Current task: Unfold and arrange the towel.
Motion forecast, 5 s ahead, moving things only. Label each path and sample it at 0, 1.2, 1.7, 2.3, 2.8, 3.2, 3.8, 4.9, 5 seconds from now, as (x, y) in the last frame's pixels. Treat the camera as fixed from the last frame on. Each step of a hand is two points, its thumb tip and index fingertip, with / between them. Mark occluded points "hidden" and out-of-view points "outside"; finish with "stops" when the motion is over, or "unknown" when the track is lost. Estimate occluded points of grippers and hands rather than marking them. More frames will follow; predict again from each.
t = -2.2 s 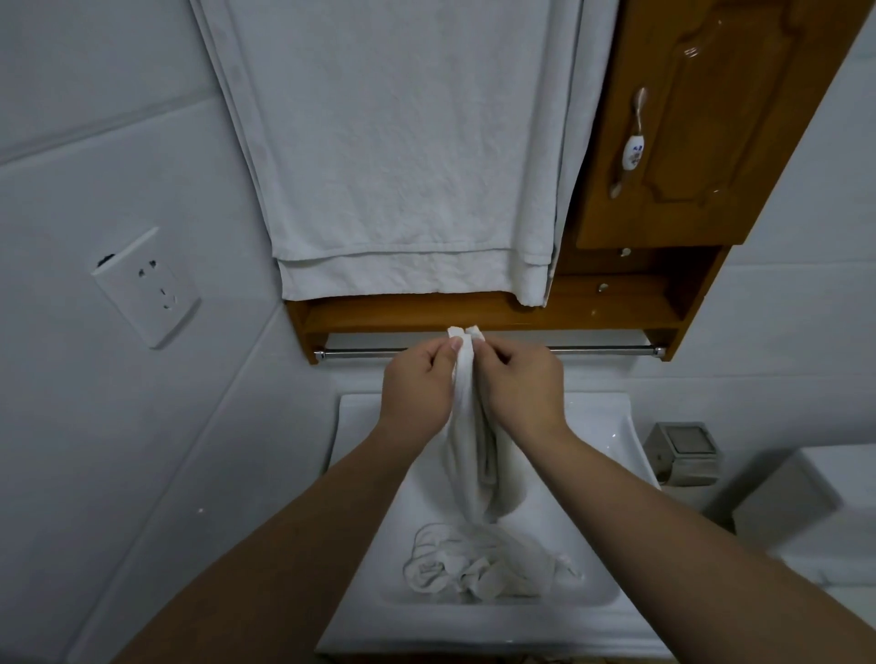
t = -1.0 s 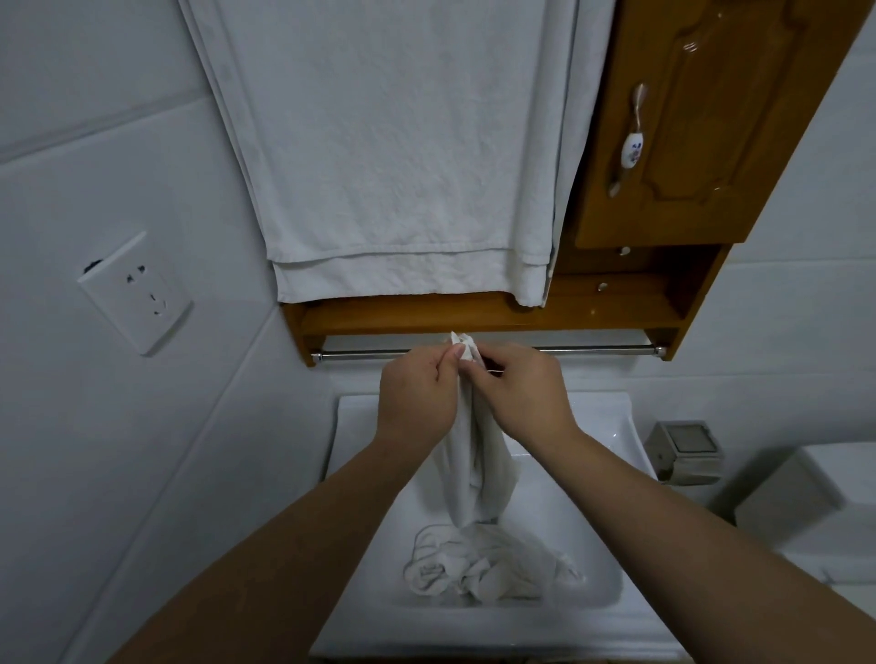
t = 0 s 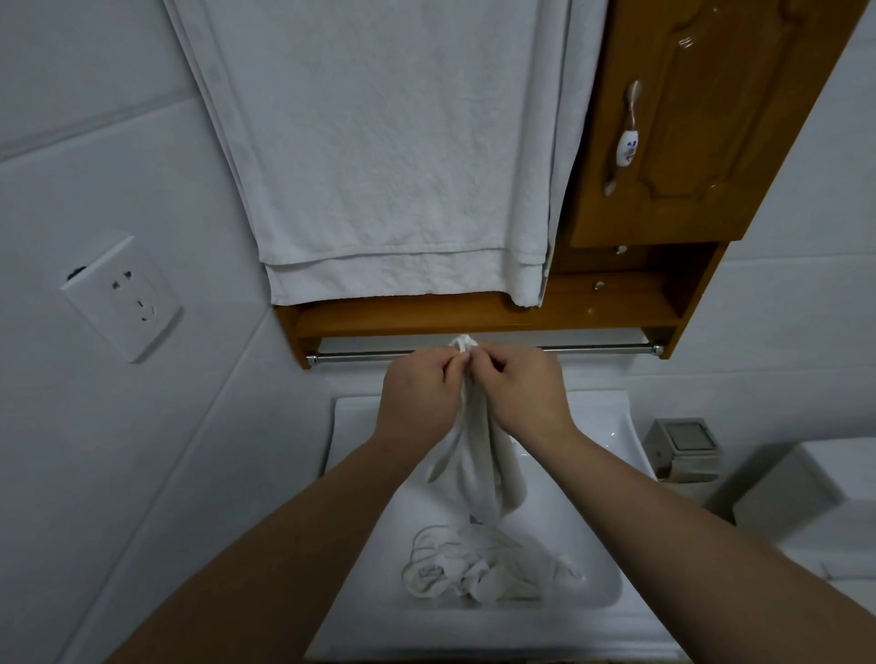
small white towel: (478, 438) (505, 436) (483, 447) (508, 467) (508, 450) (499, 390) (485, 394) stops
left hand: (460, 350)/(464, 374) (473, 402)/(460, 371) (467, 355)/(464, 352) (496, 417)/(482, 421) (499, 381)/(484, 383) (484, 333)/(477, 335) (459, 315)/(451, 309) (484, 331)/(482, 325) (488, 331)/(488, 324)
right hand: (474, 348)/(467, 374) (527, 334)/(506, 346) (532, 351)/(526, 341) (529, 387)/(523, 379) (524, 382)/(524, 379) (529, 363)/(524, 352) (541, 319)/(535, 316) (525, 347)/(527, 351) (528, 344)/(529, 345)

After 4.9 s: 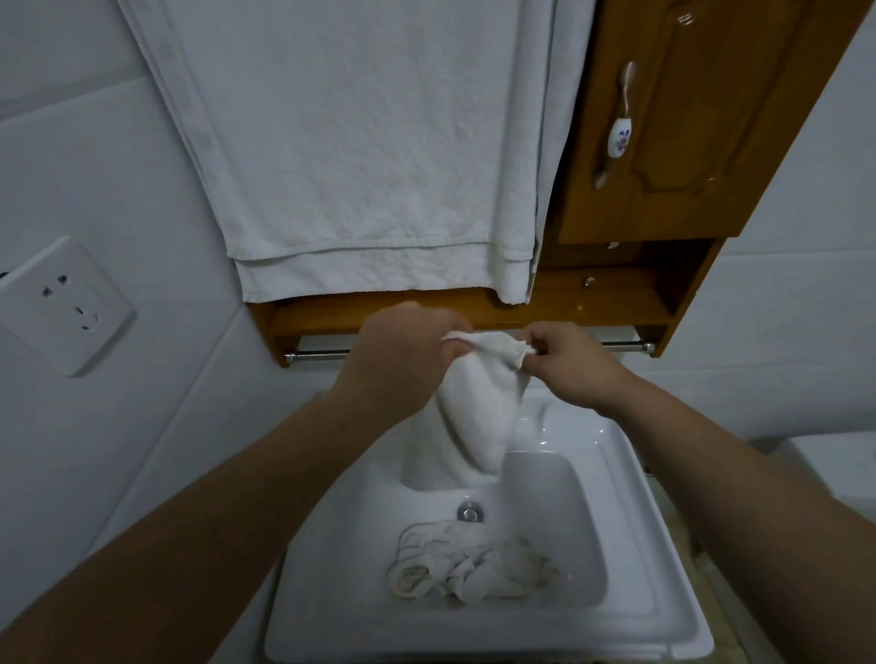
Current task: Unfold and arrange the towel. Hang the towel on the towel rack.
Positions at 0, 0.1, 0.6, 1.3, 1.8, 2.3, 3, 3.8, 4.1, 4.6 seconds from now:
small white towel: (468, 411) (465, 409) (482, 462) (439, 424) (457, 434) (512, 436) (587, 382) (578, 391) stops
left hand: (462, 339)/(459, 331) (465, 338)/(466, 331) (435, 381)/(439, 373) (443, 331)/(443, 326) (444, 355)/(442, 352) (489, 364)/(486, 361) (569, 338)/(565, 329) (565, 356)/(558, 345) (556, 352)/(551, 352) (567, 374)/(567, 374)
right hand: (508, 353)/(510, 357) (511, 349)/(512, 350) (515, 360)/(513, 361) (523, 356)/(512, 357) (524, 370)/(527, 376) (568, 362)/(558, 368) (635, 349)/(632, 341) (577, 331)/(587, 350) (579, 326)/(595, 350) (586, 331)/(595, 350)

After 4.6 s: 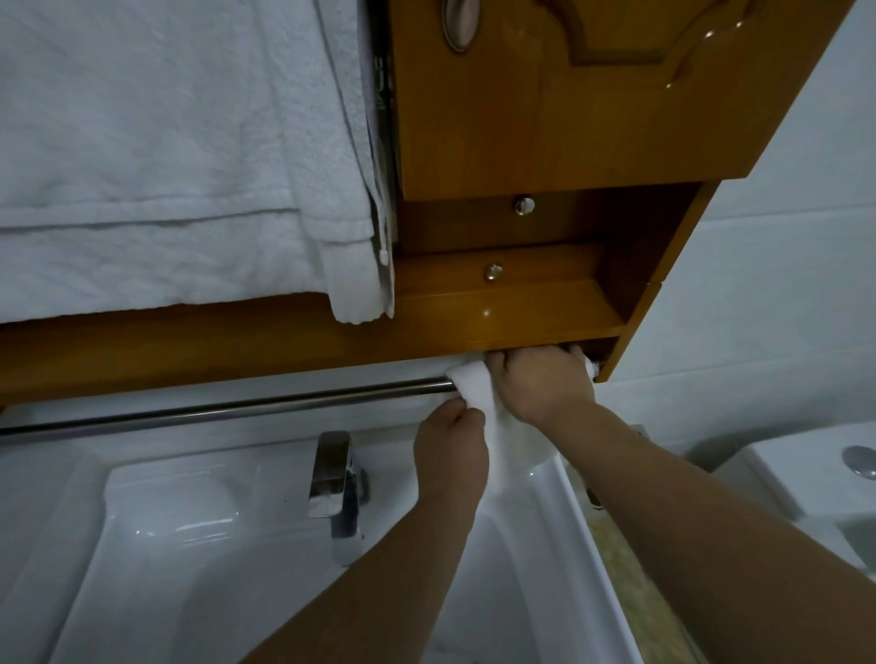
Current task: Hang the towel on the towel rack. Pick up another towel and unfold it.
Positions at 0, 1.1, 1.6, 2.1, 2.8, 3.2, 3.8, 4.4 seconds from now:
small white towel: (504, 431) (492, 414) (518, 417) (529, 418) (500, 414) (479, 440) stops
small white towel: outside outside outside outside outside outside outside (369, 642)
right hand: (498, 349)/(513, 381) (520, 395)/(519, 381) (548, 335)/(548, 331) (531, 350)/(537, 328) (585, 395)/(584, 367) (482, 546)/(477, 524) outside/(402, 629) outside/(410, 644)

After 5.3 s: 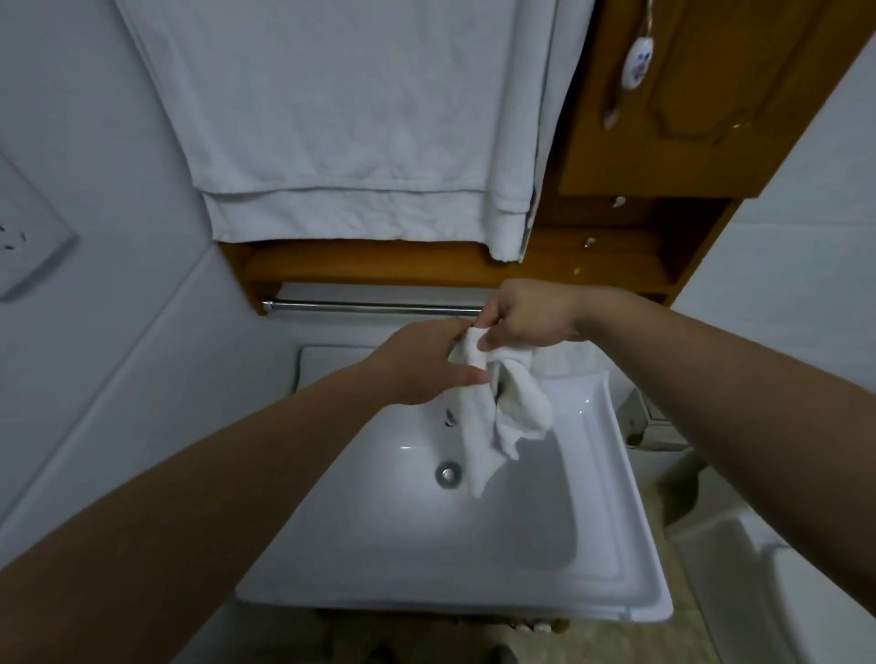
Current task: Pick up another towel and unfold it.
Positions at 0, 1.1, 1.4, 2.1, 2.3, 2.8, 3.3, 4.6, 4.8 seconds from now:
small white towel: (495, 404) (467, 322) (470, 346) (428, 324) (432, 329) (452, 348) (445, 355) (501, 335) (471, 360)
left hand: (491, 371)/(478, 326) (422, 265)/(408, 283) (465, 287)/(453, 279) (431, 204)/(441, 209) (441, 231)/(448, 238) (442, 215)/(448, 229) (458, 233)/(461, 255) (420, 325)/(416, 352) (416, 304)/(416, 328)
right hand: (477, 344)/(473, 352) (521, 255)/(517, 258) (462, 249)/(466, 248) (459, 250)/(463, 255) (477, 236)/(476, 241) (473, 230)/(470, 243) (453, 258)/(438, 232) (680, 130)/(663, 143) (578, 222)/(566, 231)

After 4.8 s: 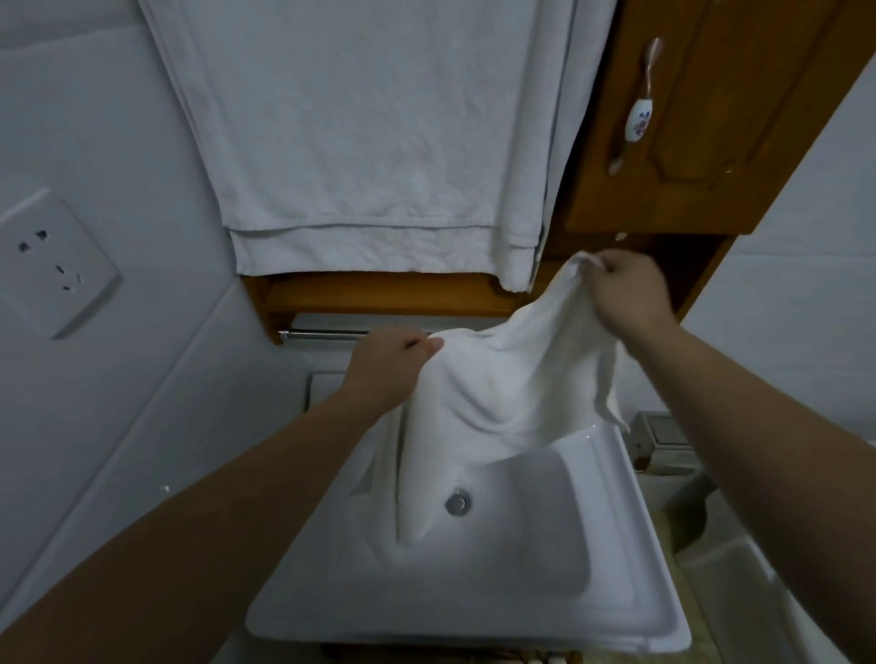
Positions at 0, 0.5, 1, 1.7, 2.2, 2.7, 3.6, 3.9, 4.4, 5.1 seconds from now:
small white towel: (500, 390) (452, 430) (483, 403) (502, 401) (486, 397) (493, 369) (439, 492) (464, 442) (469, 424) (426, 471)
left hand: (436, 335)/(436, 358) (460, 327)/(457, 355) (468, 372)/(461, 379) (505, 353)/(491, 318) (501, 340)/(502, 329) (441, 377)/(428, 378) (470, 378)/(444, 405) (438, 373)/(434, 408) (411, 375)/(410, 409) (443, 384)/(437, 400)
right hand: (588, 258)/(576, 265) (465, 340)/(452, 338) (525, 270)/(508, 270) (499, 279)/(484, 283) (528, 253)/(509, 258) (574, 236)/(559, 241) (466, 376)/(458, 386) (495, 338)/(486, 346) (530, 335)/(526, 337) (462, 380)/(471, 368)

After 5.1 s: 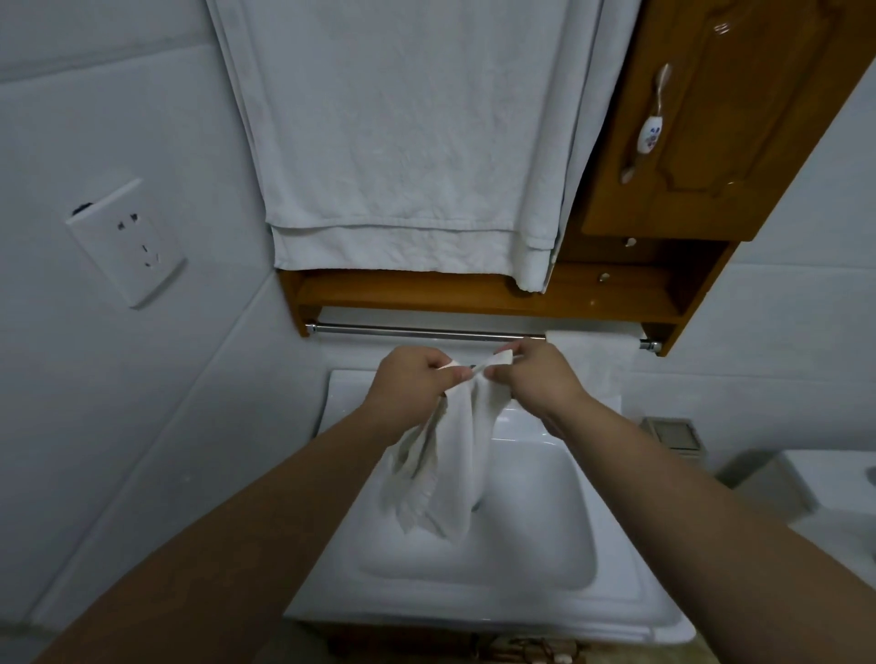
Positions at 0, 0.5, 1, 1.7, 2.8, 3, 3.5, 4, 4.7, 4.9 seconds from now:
small white towel: (452, 445) (464, 431) (460, 430) (485, 421) (550, 382) (549, 375) (555, 384) (563, 377) (556, 391) (553, 390)
left hand: (470, 365)/(464, 379) (478, 361)/(477, 352) (471, 362)/(482, 353) (455, 355)/(469, 345) (477, 395)/(480, 390) (497, 420)/(493, 406) (482, 425)/(459, 428) (462, 422)/(445, 430) (435, 424)/(438, 404) (427, 436)/(440, 416)
right hand: (485, 365)/(493, 355) (483, 344)/(469, 339) (474, 344)/(463, 336) (497, 331)/(494, 343) (563, 254)/(549, 260) (574, 238)/(560, 241) (602, 230)/(584, 233) (633, 230)/(619, 226) (646, 238)/(631, 236) (632, 249)/(621, 246)

